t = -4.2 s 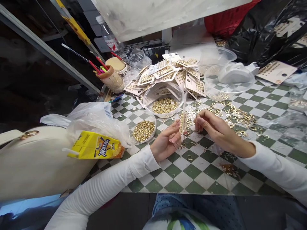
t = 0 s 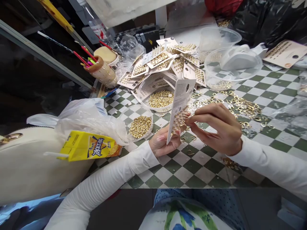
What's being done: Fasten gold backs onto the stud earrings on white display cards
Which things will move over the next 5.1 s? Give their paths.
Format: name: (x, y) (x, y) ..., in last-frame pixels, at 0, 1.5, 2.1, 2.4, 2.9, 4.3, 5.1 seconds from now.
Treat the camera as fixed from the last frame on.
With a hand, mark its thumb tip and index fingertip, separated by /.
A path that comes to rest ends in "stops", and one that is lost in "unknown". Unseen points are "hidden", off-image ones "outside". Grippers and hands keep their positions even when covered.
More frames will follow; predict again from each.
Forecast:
white earring display card: (180, 109) (180, 108) (181, 108) (180, 111) (179, 115) (184, 121) (184, 121)
left hand: (176, 126)/(179, 113) (176, 128)/(177, 113) (178, 126)/(180, 119) (179, 126)/(183, 115) (179, 128)/(185, 117) (182, 123)/(189, 117) (183, 124)/(189, 118)

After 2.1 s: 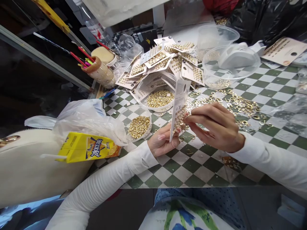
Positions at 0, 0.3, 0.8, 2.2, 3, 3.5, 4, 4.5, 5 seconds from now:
white earring display card: (179, 107) (178, 110) (178, 114) (182, 121) (183, 121) (182, 120) (175, 115) (177, 116) (179, 116)
left hand: (177, 126)/(178, 118) (178, 126)/(182, 115) (178, 127)/(183, 117) (181, 123)/(187, 116) (181, 124)/(187, 118) (184, 125)/(191, 114) (179, 126)/(183, 121) (179, 126)/(183, 121) (180, 125)/(187, 118)

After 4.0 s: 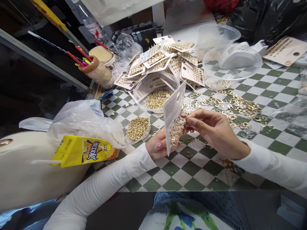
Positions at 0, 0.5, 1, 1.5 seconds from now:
white earring display card: (174, 117) (176, 117) (178, 118) (181, 118)
left hand: (178, 128)/(183, 123) (179, 128)/(182, 123) (179, 127)/(187, 120) (181, 125)/(187, 117)

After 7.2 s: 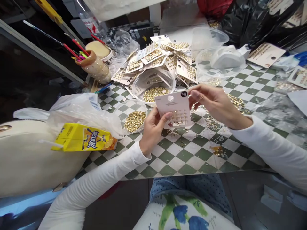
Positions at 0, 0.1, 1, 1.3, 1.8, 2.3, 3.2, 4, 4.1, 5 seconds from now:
white earring display card: (174, 109) (174, 109) (180, 118) (181, 118) (171, 109) (171, 107) (171, 105) (172, 117) (173, 118) (175, 120)
left hand: (172, 113)/(171, 106) (169, 113)/(169, 104) (182, 126)/(170, 113) (170, 116)/(172, 115) (172, 117)/(164, 112) (170, 116)/(161, 102) (171, 115)/(164, 107) (178, 126)/(193, 110) (174, 124)/(193, 109) (170, 123)/(185, 104)
right hand: (190, 93)/(187, 98) (191, 92)/(189, 94) (189, 114)/(191, 112) (187, 104)/(189, 104) (195, 97)/(194, 92) (186, 112)/(186, 110) (186, 102)/(191, 88) (186, 104)/(184, 93) (186, 105)/(184, 93) (190, 100)/(191, 91)

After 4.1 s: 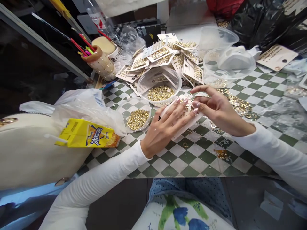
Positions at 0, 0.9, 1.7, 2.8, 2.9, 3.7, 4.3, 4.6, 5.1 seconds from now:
white earring display card: (177, 118) (180, 121) (180, 115) (178, 120) (178, 120) (173, 117) (170, 115) stops
left hand: (178, 124)/(200, 111) (175, 123)/(193, 105) (185, 124)/(191, 104) (179, 110)/(185, 101) (179, 110)/(184, 102) (173, 108)/(174, 99) (171, 108)/(173, 99) stops
right hand: (192, 105)/(190, 94) (197, 101)/(199, 91) (193, 111)/(190, 114) (189, 104)/(186, 106) (189, 104)/(185, 107) (204, 137)/(200, 138) (203, 138)/(200, 139) (201, 124)/(198, 125) (199, 132)/(197, 131)

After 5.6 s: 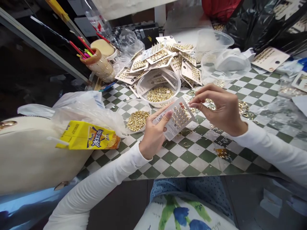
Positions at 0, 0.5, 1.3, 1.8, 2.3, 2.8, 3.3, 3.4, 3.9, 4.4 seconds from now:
white earring display card: (175, 118) (178, 122) (179, 127) (179, 126) (179, 128) (179, 128) (180, 130) (180, 130) (180, 128) (181, 127)
left hand: (175, 109)/(177, 101) (178, 112)/(180, 106) (176, 116)/(180, 110) (174, 116)/(177, 108) (175, 116)/(178, 109) (175, 117)/(177, 110) (175, 118)/(178, 111) (175, 118)/(178, 112) (175, 117)/(179, 110) (177, 116)/(180, 110)
right hand: (191, 104)/(191, 105) (183, 109)/(184, 109) (183, 112)/(185, 113) (183, 111)/(183, 113) (183, 112)/(183, 113) (184, 112)/(184, 114) (183, 114)/(183, 115) (183, 113)/(183, 116) (185, 113)/(184, 114) (186, 113)/(186, 114)

